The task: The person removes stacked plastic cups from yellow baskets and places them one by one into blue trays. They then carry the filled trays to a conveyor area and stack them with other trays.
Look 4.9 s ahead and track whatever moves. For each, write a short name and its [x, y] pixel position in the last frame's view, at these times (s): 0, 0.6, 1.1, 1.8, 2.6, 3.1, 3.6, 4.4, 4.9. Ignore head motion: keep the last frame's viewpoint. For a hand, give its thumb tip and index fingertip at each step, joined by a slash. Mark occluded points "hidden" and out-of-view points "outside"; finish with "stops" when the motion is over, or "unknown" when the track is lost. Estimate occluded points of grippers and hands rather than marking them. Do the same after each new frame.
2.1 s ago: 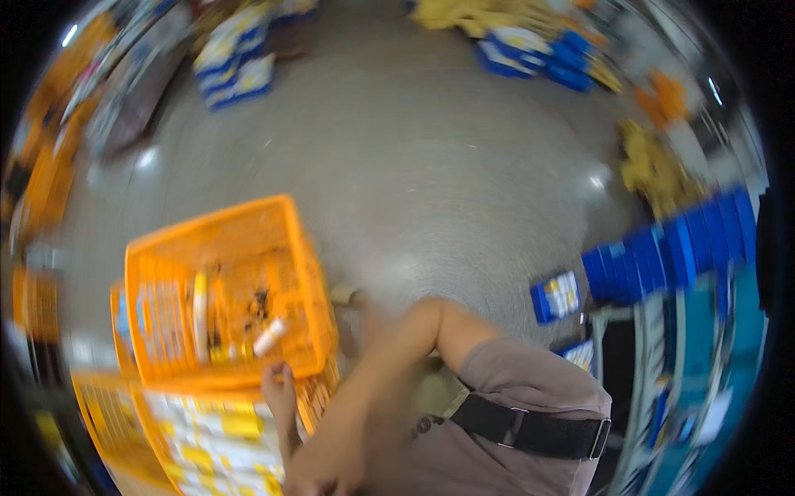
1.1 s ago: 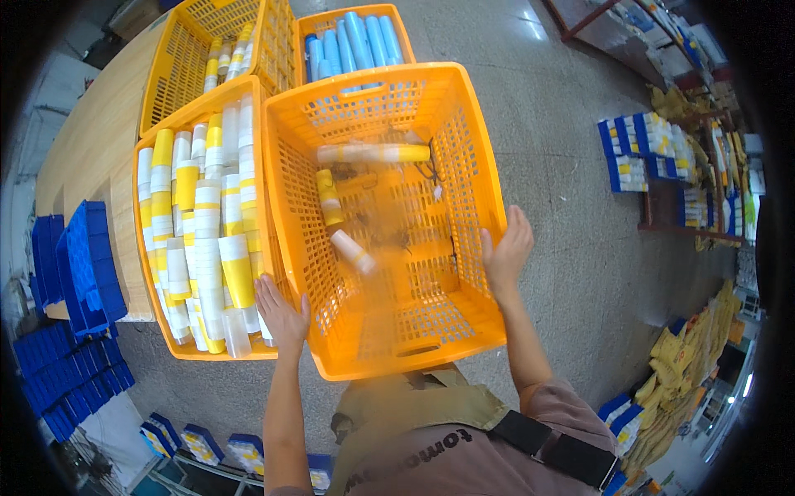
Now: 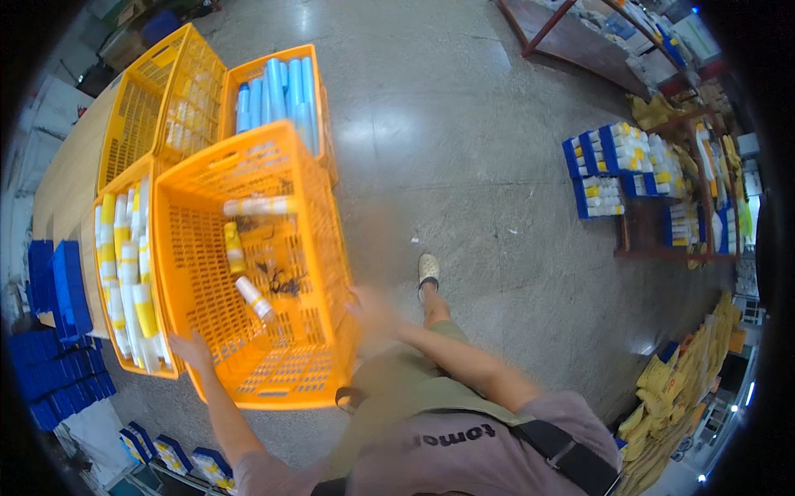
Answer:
long stack of dark blue cups: hidden hidden hidden [253, 142] [256, 139] [241, 103] [244, 110] [263, 101] [162, 124]
left hand: [193, 332]/[169, 332] [241, 219]/[226, 233] [261, 166]/[240, 201] [282, 189]/[255, 211] [285, 179]/[254, 198] [273, 159]/[242, 179] [263, 148]/[238, 174] [299, 67]/[269, 118] [388, 346]/[390, 365]
right hand: [347, 307]/[350, 286] [409, 140]/[412, 142] [303, 78]/[304, 77] [257, 97]/[250, 100] [257, 93]/[254, 91] [250, 70]/[245, 64] [258, 67]/[245, 75] [368, 61]/[316, 73] [229, 122]/[198, 94]

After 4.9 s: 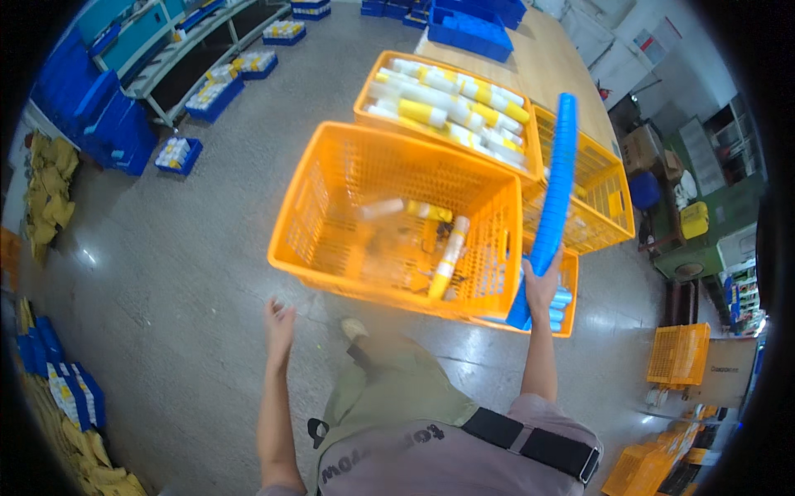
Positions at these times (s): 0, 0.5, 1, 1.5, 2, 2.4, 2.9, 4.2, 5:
long stack of dark blue cups: [553, 211] [460, 161] [234, 144] [176, 102] [291, 27] outside outside outside outside
left hand: [292, 308]/[274, 299] [199, 268]/[195, 271] [214, 69]/[220, 77] [236, 60]/[250, 69] outside/[346, 9] outside outside outside outside/[439, 1]
right hand: [528, 260]/[562, 242] [438, 216]/[478, 210] [211, 166]/[237, 141] [240, 36]/[252, 37] [364, 2]/[358, 9] outside/[412, 3] [451, 2]/[445, 4] [438, 6]/[454, 10] [436, 25]/[453, 25]

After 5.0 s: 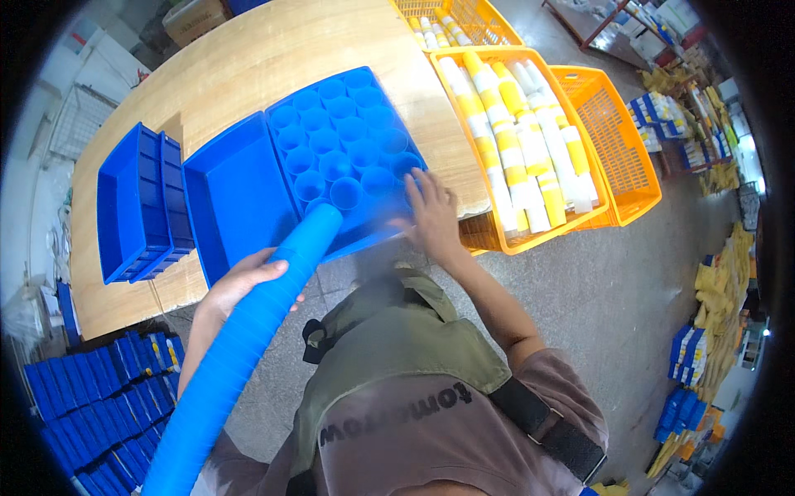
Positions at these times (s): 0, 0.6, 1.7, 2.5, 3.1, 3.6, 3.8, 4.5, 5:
long stack of dark blue cups: [242, 341] [242, 336] [255, 365] [286, 276] [372, 329] [392, 292] [391, 298] [384, 238] hidden
single blue cup: hidden [435, 146] [421, 195] [421, 195] [421, 195] [421, 195] [421, 195] [421, 195] hidden
left hand: [291, 259]/[299, 257] [255, 278]/[298, 271] [275, 312]/[288, 282] [195, 177]/[206, 181] [305, 340]/[313, 329] [404, 398]/[405, 392] [380, 394]/[381, 388] [350, 390]/[352, 387] [330, 319]/[332, 311]
right hand: [391, 220]/[410, 172] [417, 165]/[440, 127] [325, 253]/[305, 233] [336, 250]/[326, 221] [483, 326]/[447, 296] [469, 300]/[445, 269] [463, 305]/[442, 275] [388, 239]/[384, 219] [395, 192]/[393, 176]

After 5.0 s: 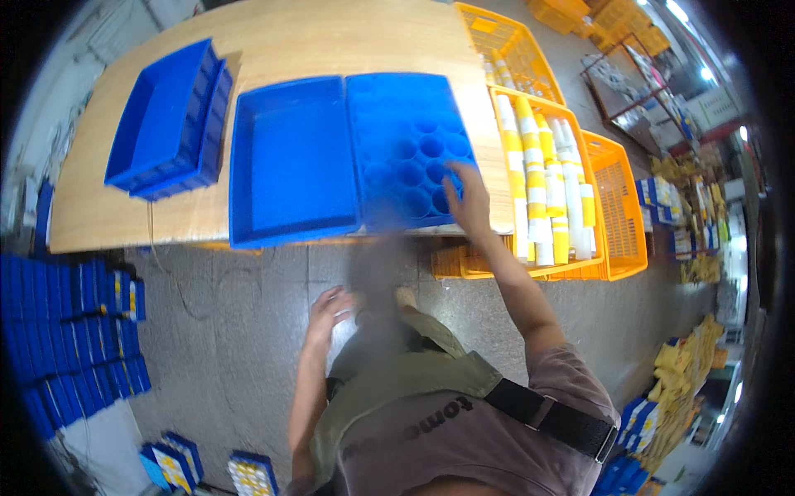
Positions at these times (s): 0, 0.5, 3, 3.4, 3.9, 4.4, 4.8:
blue tray filled with blue cups: [410, 149] [398, 177] hidden hidden hidden hidden hidden
left hand: [341, 296]/[341, 290] [384, 254]/[388, 238] [527, 419]/[520, 418] [467, 407]/[465, 407] [430, 345]/[418, 343] [212, 195]/[193, 184] [208, 174]/[196, 180]
right hand: [447, 190]/[449, 175] [452, 215]/[450, 212] [571, 426]/[568, 423] [579, 358]/[578, 353] [538, 296]/[533, 290] [358, 218]/[364, 198] [342, 204]/[349, 192]

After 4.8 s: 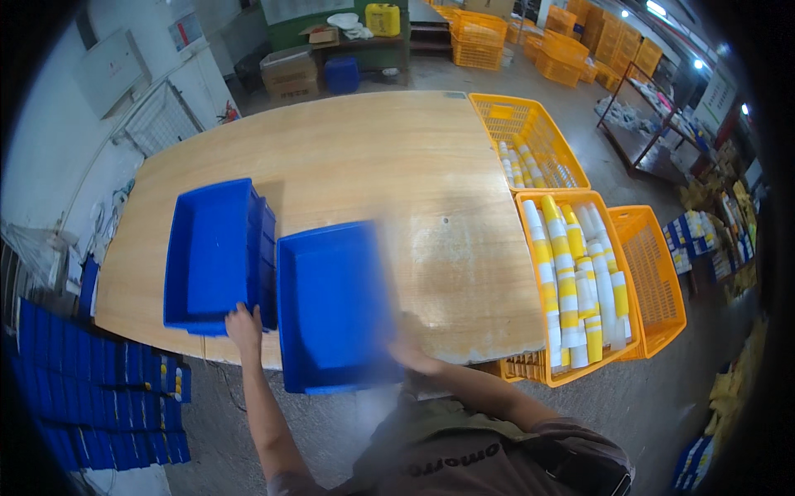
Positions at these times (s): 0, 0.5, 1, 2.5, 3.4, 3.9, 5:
empty blue tray: [333, 305] [450, 310] hidden [515, 292] stops
empty blue tray: [211, 254] [214, 251] [382, 213] [410, 317] [418, 317] stops
short stack of white cups: hidden hidden hidden hidden [599, 315] [573, 321] [627, 275]
short stack of yellow cups: hidden hidden hidden hidden [585, 282] [585, 282] [603, 244]
left hand: [254, 308]/[244, 313] [130, 320]/[146, 310] [306, 290]/[315, 276] [349, 343]/[335, 332] [609, 262]/[604, 242] [597, 263]/[588, 243] [621, 256]/[601, 240]
right hand: [382, 336]/[389, 322] [496, 353]/[489, 347] unknown

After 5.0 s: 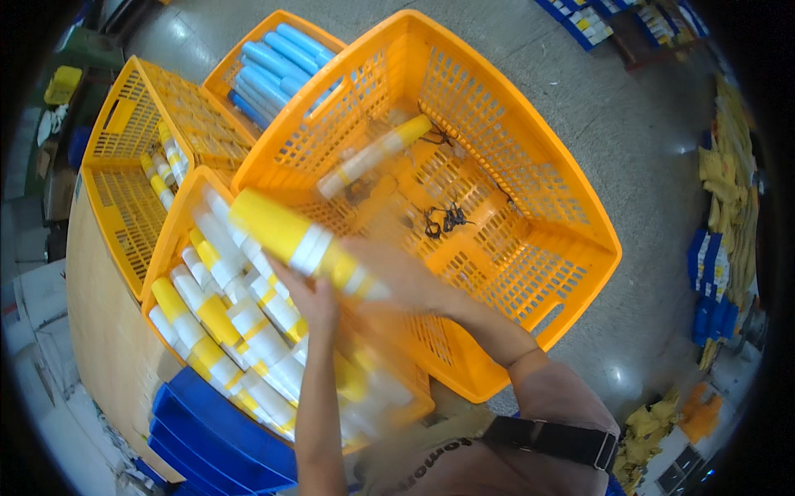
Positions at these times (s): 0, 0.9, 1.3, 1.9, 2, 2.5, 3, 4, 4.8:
short stack of white cups: [366, 285] [359, 345] outside outside outside outside hidden hidden hidden
short stack of yellow cups: [288, 236] [283, 246] [312, 441] outside outside outside outside outside outside
long stack of white and yellow cups: [374, 155] [393, 168] [381, 256] [268, 476] [264, 480] [247, 460] [219, 445] [237, 447] [221, 454]
left hand: [320, 262]/[270, 245] [297, 297]/[284, 268] [288, 494]/[300, 462] outside outside [188, 470]/[200, 459] [168, 447]/[172, 434] [190, 465]/[204, 451] [170, 465]/[183, 455]
right hand: [365, 302]/[347, 249] [442, 134]/[430, 140] [441, 224]/[416, 218] [239, 488]/[234, 475] [231, 489]/[227, 478] [186, 426]/[188, 432] [162, 413]/[168, 415] [178, 410]/[187, 407] [162, 428]/[170, 422]

